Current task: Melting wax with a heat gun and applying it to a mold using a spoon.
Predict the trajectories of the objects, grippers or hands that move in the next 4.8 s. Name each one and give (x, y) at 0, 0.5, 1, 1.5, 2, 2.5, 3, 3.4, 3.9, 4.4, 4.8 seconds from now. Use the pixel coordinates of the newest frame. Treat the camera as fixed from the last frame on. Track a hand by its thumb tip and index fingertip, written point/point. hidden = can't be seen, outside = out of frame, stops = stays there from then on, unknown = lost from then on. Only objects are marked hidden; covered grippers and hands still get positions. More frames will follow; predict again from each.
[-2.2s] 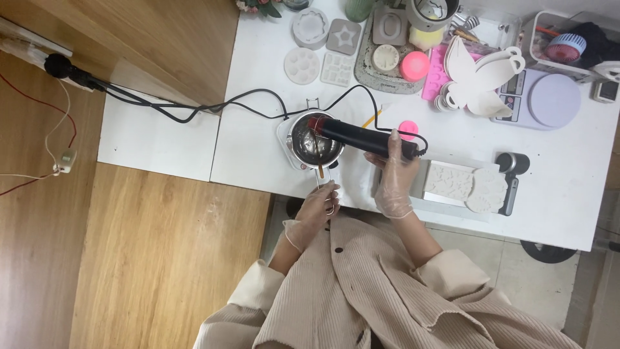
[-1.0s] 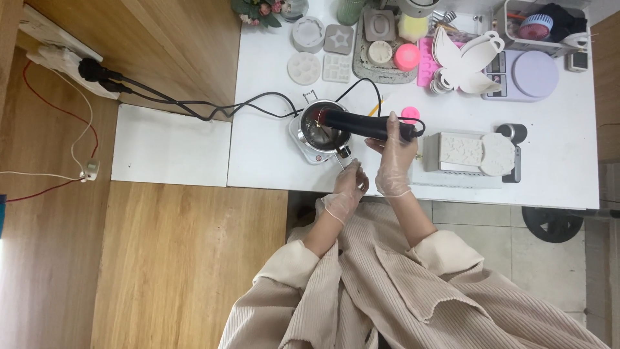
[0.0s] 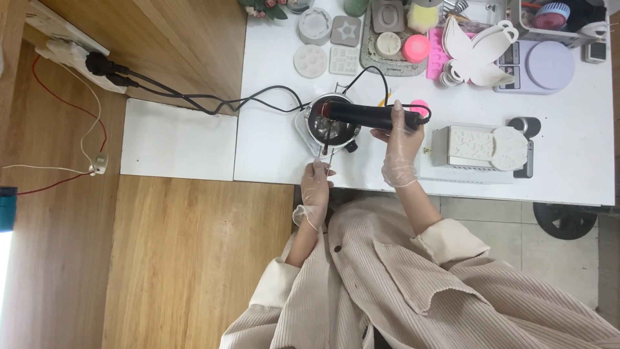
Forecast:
black heat gun with red nozzle: (371, 116) (369, 113) (371, 100) (403, 79) (391, 73) (177, 196) (236, 217) (246, 213) (247, 201) stops
long gold spoon: (327, 139) (327, 139) (327, 139) (327, 139) (327, 139) (327, 139) (320, 133) (327, 129) (334, 125) (342, 112) (337, 119)
left hand: (317, 160)/(328, 166) (305, 160)/(317, 166) (337, 135)/(310, 111) (375, 117)/(364, 85) (364, 110)/(343, 85) (198, 200)/(170, 210) (240, 227)/(224, 225) (251, 226)/(233, 220) (307, 161)/(300, 162) (313, 172)/(310, 181) (314, 175)/(314, 186)
right hand: (398, 103)/(394, 111) (401, 100)/(396, 108) (399, 87)/(398, 86) (425, 74)/(417, 60) (438, 57)/(416, 48) (410, 88)/(404, 88) (316, 155)/(308, 148) (320, 129)/(321, 124) (347, 101)/(344, 105) (350, 97)/(348, 100) (345, 106)/(340, 106)

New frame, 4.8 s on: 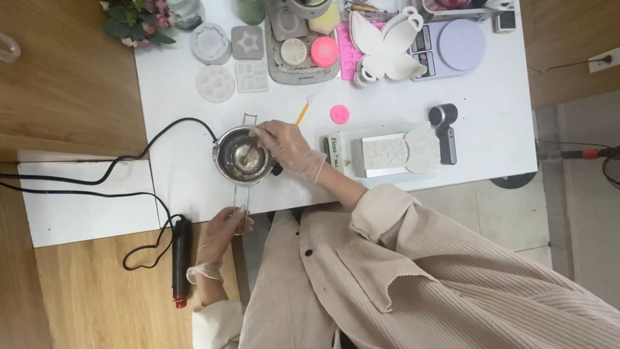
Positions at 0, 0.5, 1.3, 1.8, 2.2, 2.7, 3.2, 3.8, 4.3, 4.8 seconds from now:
steel melting pot with wire handle: (243, 155) (243, 154) (237, 155) (232, 149) (229, 150) (227, 149) (229, 147) (238, 147) (275, 159) (302, 153)
rectangular white silicone mold: (386, 154) (386, 154) (380, 160) (381, 181) (406, 180) (402, 164) (378, 166) (421, 110) (387, 96) (387, 96)
rounded white silicone leaf mold: (421, 149) (421, 149) (421, 149) (421, 149) (421, 149) (386, 148) (359, 153) (359, 149) (359, 149) (376, 153)
left hand: (243, 208)/(248, 215) (245, 195)/(255, 212) (241, 196)/(249, 212) (235, 190)/(244, 206) (233, 186)/(239, 204) (233, 185)/(237, 204) (232, 183)/(237, 203) (242, 190)/(249, 207) (279, 206)/(289, 224) (300, 200)/(307, 222)
right hand: (257, 133)/(254, 132) (267, 136)/(265, 129) (374, 180)/(368, 143) (361, 175)/(372, 161) (400, 159)/(433, 136) (401, 146)/(408, 139) (380, 147)/(391, 143) (440, 113)/(432, 116) (371, 129)/(371, 99) (372, 141)/(377, 133)

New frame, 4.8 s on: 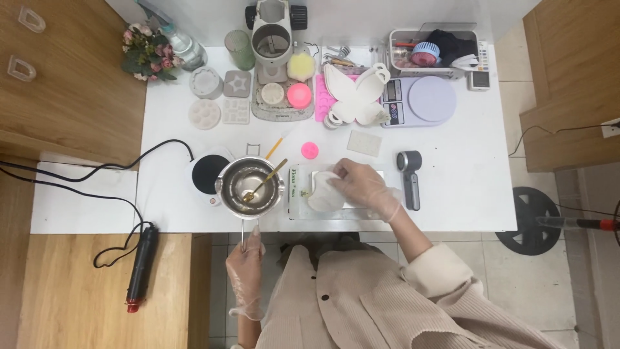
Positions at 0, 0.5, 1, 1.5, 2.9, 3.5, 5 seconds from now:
steel melting pot with wire handle: (250, 186) (274, 177) (283, 179) (277, 184) (275, 188) (282, 183) (286, 194)
long gold spoon: (265, 180) (265, 180) (301, 175) (287, 181) (323, 172) (324, 181) (347, 189)
rounded white silicone leaf mold: (326, 192) (334, 192) (314, 191) stops
left hand: (257, 231)/(263, 253) (281, 228)/(280, 242) (287, 232)/(285, 248) (285, 238)/(282, 253) (289, 239)/(287, 252) (299, 236)/(296, 249) (300, 246)/(298, 260)
right hand: (330, 180)/(337, 174) (348, 191)/(358, 194) (322, 171)/(324, 160) (300, 167)/(292, 170) (352, 159)/(338, 163) (350, 168)/(338, 175) (375, 172)/(364, 181)

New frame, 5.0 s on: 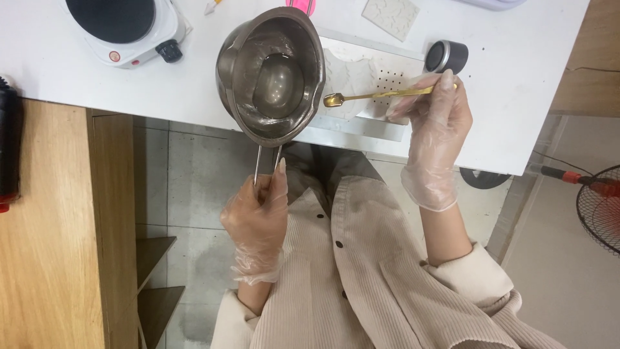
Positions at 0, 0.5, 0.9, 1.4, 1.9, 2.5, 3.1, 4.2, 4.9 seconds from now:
steel melting pot with wire handle: (272, 76) (269, 77) (266, 76) (268, 77) (271, 77) (277, 77) (269, 76) (237, 84) (279, 80)
long gold spoon: (387, 94) (385, 94) (385, 92) (376, 113) (393, 87) (347, 89) (316, 93) (289, 98) (328, 92)
left hand: (282, 169)/(275, 189) (280, 169)/(274, 191) (279, 168)/(272, 189) (279, 167)/(272, 186) (281, 167)/(274, 188) (286, 167)/(276, 190) (283, 169)/(274, 192) (264, 173)/(260, 200) (292, 175)/(285, 196)
right hand: (450, 75)/(417, 86) (444, 78)/(414, 90) (447, 84)/(417, 92) (423, 123)/(409, 120) (468, 81)/(429, 94) (404, 74)/(379, 81) (390, 81)/(370, 74) (341, 119)/(382, 48) (361, 81)/(346, 67)

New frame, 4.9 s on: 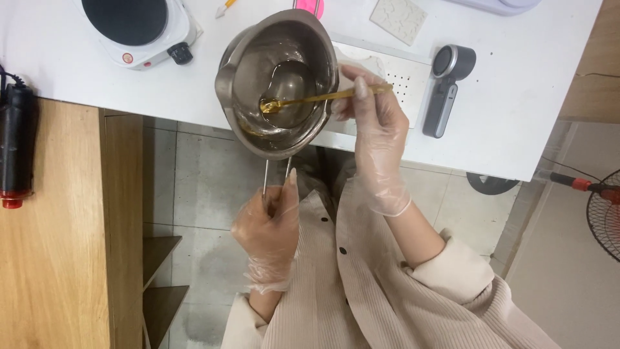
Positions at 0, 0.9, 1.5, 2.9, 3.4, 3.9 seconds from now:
steel melting pot with wire handle: (278, 84) (262, 85) stops
long gold spoon: (326, 96) (390, 93) (385, 108) (384, 108) (381, 111) (376, 114)
left hand: (291, 179)/(284, 200) (280, 175)/(275, 195) stops
right hand: (358, 87)/(344, 72) (439, 84)/(411, 91) (419, 109)/(402, 108) (411, 117)/(400, 114) (405, 111)/(396, 106) (393, 114)/(388, 110)

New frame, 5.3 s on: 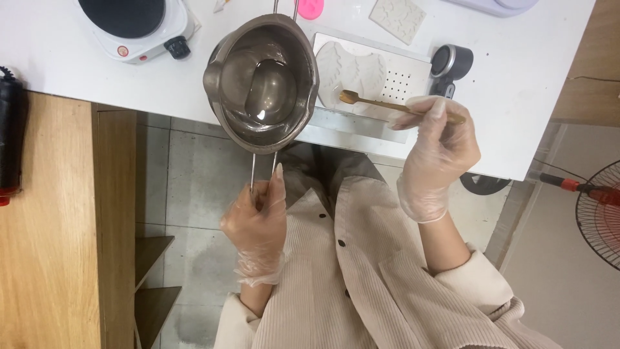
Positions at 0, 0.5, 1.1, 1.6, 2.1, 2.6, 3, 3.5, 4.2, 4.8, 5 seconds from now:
steel melting pot with wire handle: (262, 83) (269, 83) (259, 104) (263, 103) (263, 102) (275, 105) (292, 110) (290, 114) (291, 114) (264, 97) (260, 96)
long gold spoon: (401, 108) (421, 92) (402, 103) (390, 93) (397, 100) (405, 141) (374, 137) (354, 136) (357, 136) (400, 115) (399, 116)
left hand: (278, 174)/(271, 193) (284, 175)/(277, 195) (278, 190)/(272, 213) (279, 190)/(273, 211) (280, 189)/(274, 210) (286, 194)/(277, 216) (297, 201)/(286, 221) (296, 205)/(286, 224) (295, 202)/(286, 219) (283, 189)/(273, 209) (281, 189)/(272, 210)
right hand: (437, 105)/(423, 105) (470, 87)/(452, 91) (422, 90)/(414, 96) (401, 75)/(397, 91) (414, 81)/(407, 96) (458, 129)/(432, 137) (414, 141)/(394, 134) (391, 134)/(373, 130) (402, 128)/(378, 129) (449, 109)/(421, 113) (444, 115)/(419, 115)

